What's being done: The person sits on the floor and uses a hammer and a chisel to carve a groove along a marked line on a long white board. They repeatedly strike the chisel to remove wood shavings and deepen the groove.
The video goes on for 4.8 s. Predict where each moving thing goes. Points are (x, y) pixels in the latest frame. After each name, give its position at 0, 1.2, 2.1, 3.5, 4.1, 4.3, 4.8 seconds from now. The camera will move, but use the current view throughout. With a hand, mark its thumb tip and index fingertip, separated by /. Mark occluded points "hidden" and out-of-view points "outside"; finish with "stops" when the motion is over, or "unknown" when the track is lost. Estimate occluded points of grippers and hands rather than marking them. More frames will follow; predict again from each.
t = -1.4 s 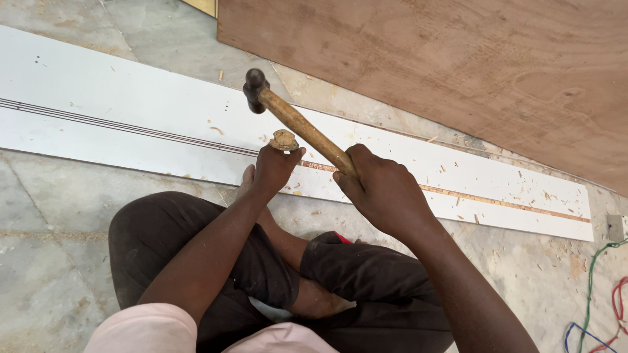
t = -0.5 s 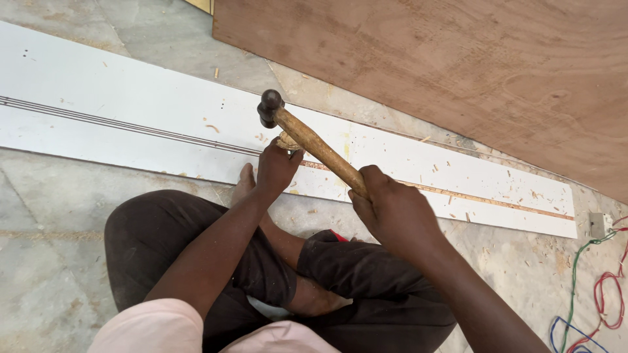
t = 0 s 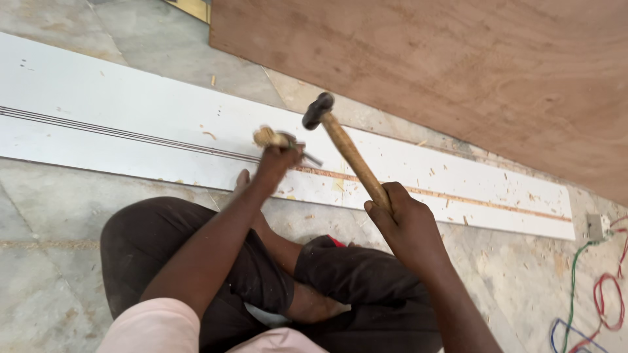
ball-peen hammer with wooden handle: (351, 157) (430, 225) (437, 231) (484, 234) (387, 235) (384, 229) (370, 227)
chisel with worn wooden handle and green shank: (283, 145) (335, 166) (333, 165) (331, 167) (300, 167) (287, 156) (246, 75)
left hand: (299, 151)/(297, 148) (330, 172)/(332, 166) (324, 172)/(327, 165) (321, 173)/(326, 167) (296, 166)/(296, 166) (287, 155)/(290, 157) (243, 92)/(239, 76)
right hand: (366, 205)/(379, 203) (387, 242)/(377, 248) (386, 248)/(380, 246) (422, 239)/(415, 238) (354, 237)/(348, 240) (349, 237)/(344, 239) (345, 227)/(338, 231)

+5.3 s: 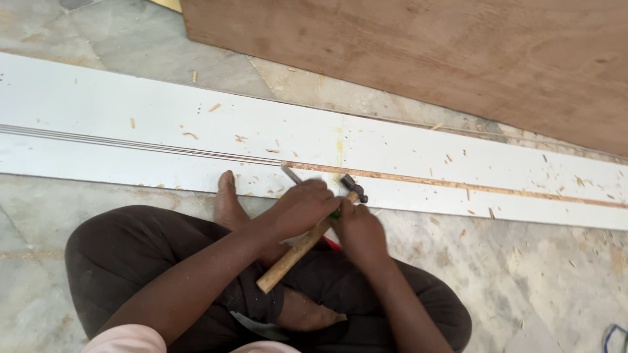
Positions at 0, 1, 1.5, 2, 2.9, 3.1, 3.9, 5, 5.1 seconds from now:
ball-peen hammer with wooden handle: (316, 233) (319, 228) (319, 228) (319, 228) (319, 228) (319, 228) (319, 228) (336, 216) (336, 216)
chisel with worn wooden handle and green shank: (314, 191) (330, 175) (321, 171) (331, 170) (339, 175) (343, 178) (267, 108) (281, 128) (282, 128)
long thin wood strip: hidden hidden hidden hidden (197, 114) (53, 86) (80, 138) stops
left hand: (324, 209)/(328, 207) (272, 176)/(273, 157) (273, 175)/(274, 158) (272, 174)/(275, 158) (180, 93)/(183, 82) (26, 63)/(5, 47) (284, 126)/(275, 114) (289, 133)/(291, 117) (291, 133)/(291, 118)
right hand: (330, 222)/(342, 200) (346, 182)/(344, 182) (335, 178)/(335, 182) (343, 172)/(339, 171) (345, 184)/(350, 182) (344, 188)/(351, 182) (369, 197)/(386, 188) (353, 204)/(352, 203) (352, 205)/(352, 203)

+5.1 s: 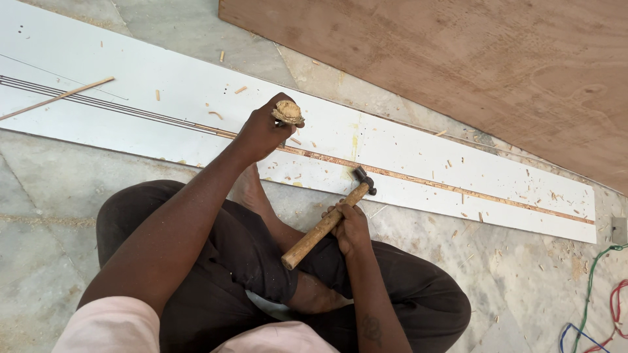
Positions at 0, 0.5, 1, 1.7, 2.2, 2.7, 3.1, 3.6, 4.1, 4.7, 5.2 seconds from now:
ball-peen hammer with wooden handle: (334, 218) (342, 223) (365, 201) (395, 168) (396, 165) (370, 205) (363, 209) (327, 197) (338, 186) (347, 178) (342, 179)
chisel with worn wooden handle and green shank: (285, 120) (294, 128) (296, 128) (298, 128) (290, 125) (278, 121) (284, 130) (290, 133) (288, 132) (282, 121) (279, 124)
left hand: (294, 127)/(295, 111) (299, 135)/(301, 119) (300, 136)/(301, 117) (304, 135)/(306, 115) (299, 134)/(297, 116) (293, 128)/(287, 114) (292, 138)/(292, 118) (291, 142)/(293, 131) (295, 137)/(291, 114) (291, 130)/(288, 112) (288, 132)/(286, 115)
right hand: (339, 205)/(338, 203) (344, 208)/(346, 201) (356, 207)/(366, 187) (407, 196)/(422, 183) (400, 171)/(407, 173) (371, 218)/(370, 209) (363, 221)/(367, 208) (349, 203)/(360, 194) (356, 191)/(370, 184) (358, 197)/(365, 193) (351, 200)/(358, 195)

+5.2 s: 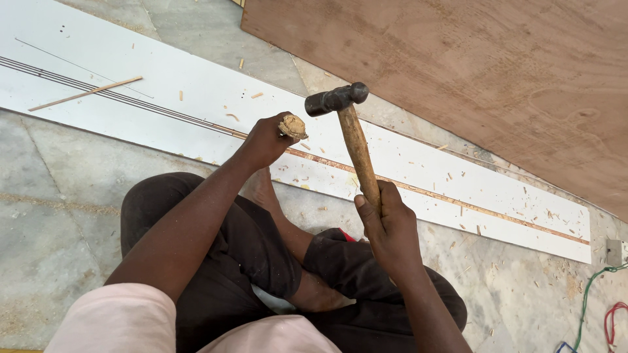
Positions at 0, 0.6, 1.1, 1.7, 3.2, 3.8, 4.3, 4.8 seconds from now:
ball-peen hammer with wooden handle: (360, 157) (366, 150) (353, 154) (369, 126) (343, 148) (368, 114) (321, 150) (336, 142)
chisel with worn wooden handle and green shank: (290, 130) (290, 130) (289, 130) (289, 128) (279, 121) (279, 120) (276, 119) (264, 115)
left hand: (298, 138)/(297, 122) (296, 137)/(294, 117) (296, 137)/(294, 120) (295, 135)/(293, 119) (290, 130)/(287, 117) (290, 128)/(286, 115) (288, 128)/(282, 116) (278, 121)/(275, 117)
right hand: (357, 197)/(363, 194) (364, 198)/(378, 188) (355, 199)/(367, 189) (369, 182)/(381, 175) (349, 191)/(359, 186) (362, 173)/(375, 167) (335, 179)/(350, 172) (341, 178)/(353, 180)

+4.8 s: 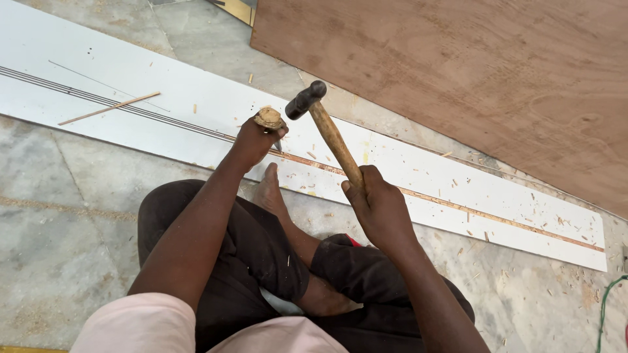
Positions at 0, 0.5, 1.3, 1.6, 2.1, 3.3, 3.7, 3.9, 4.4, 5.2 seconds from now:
ball-peen hammer with wooden handle: (339, 149) (334, 149) (347, 136) (339, 144) (345, 147) (274, 110) (259, 103) (273, 124) (312, 107) (319, 136)
chisel with worn wooden handle and green shank: (271, 126) (279, 130) (284, 133) (278, 132) (264, 124) (260, 133) (258, 134) (268, 140) (273, 137) (287, 151)
left hand: (284, 131)/(281, 128) (292, 138)/(287, 133) (295, 139)/(289, 127) (291, 140)/(285, 130) (277, 129)/(277, 125) (273, 134)/(270, 130) (271, 134)/(266, 128) (277, 135)/(272, 132) (284, 137)/(279, 133) (295, 149)/(294, 146)
right hand: (344, 183)/(356, 185) (340, 186)/(350, 184) (348, 187)/(362, 176) (353, 185)/(367, 186) (348, 184)/(357, 191) (288, 132)/(310, 124) (273, 129)/(294, 120) (279, 136)/(294, 128) (322, 133)/(343, 131) (328, 153)/(342, 145)

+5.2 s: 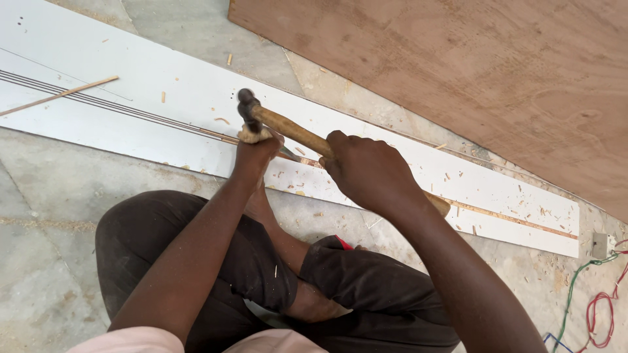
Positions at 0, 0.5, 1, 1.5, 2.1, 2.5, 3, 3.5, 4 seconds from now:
ball-peen hammer with wooden handle: (312, 140) (334, 147) (376, 200) (319, 197) (317, 195) (355, 201) (428, 231) (434, 236) (426, 242)
chisel with worn wooden handle and green shank: (271, 143) (277, 143) (186, 115) (196, 133) (205, 148) (209, 156) (219, 130) (230, 100) (200, 114)
long white board with groove: (306, 149) (306, 149) (306, 149) (313, 167) (313, 165) (332, 171) (401, 197) (395, 194) (379, 199)
left hand: (280, 142)/(279, 138) (284, 141)/(281, 135) (216, 122)/(225, 104) (226, 158)/(226, 143) (211, 193)/(205, 173) (212, 198)/(211, 173) unknown
right hand: (322, 162)/(339, 152) (342, 168)/(358, 163) (381, 214)/(390, 208) (324, 222)/(334, 187) (324, 221)/(334, 191) (364, 222)/(375, 197) (435, 250)/(444, 226) (438, 254)/(446, 228) (425, 259)/(437, 234)

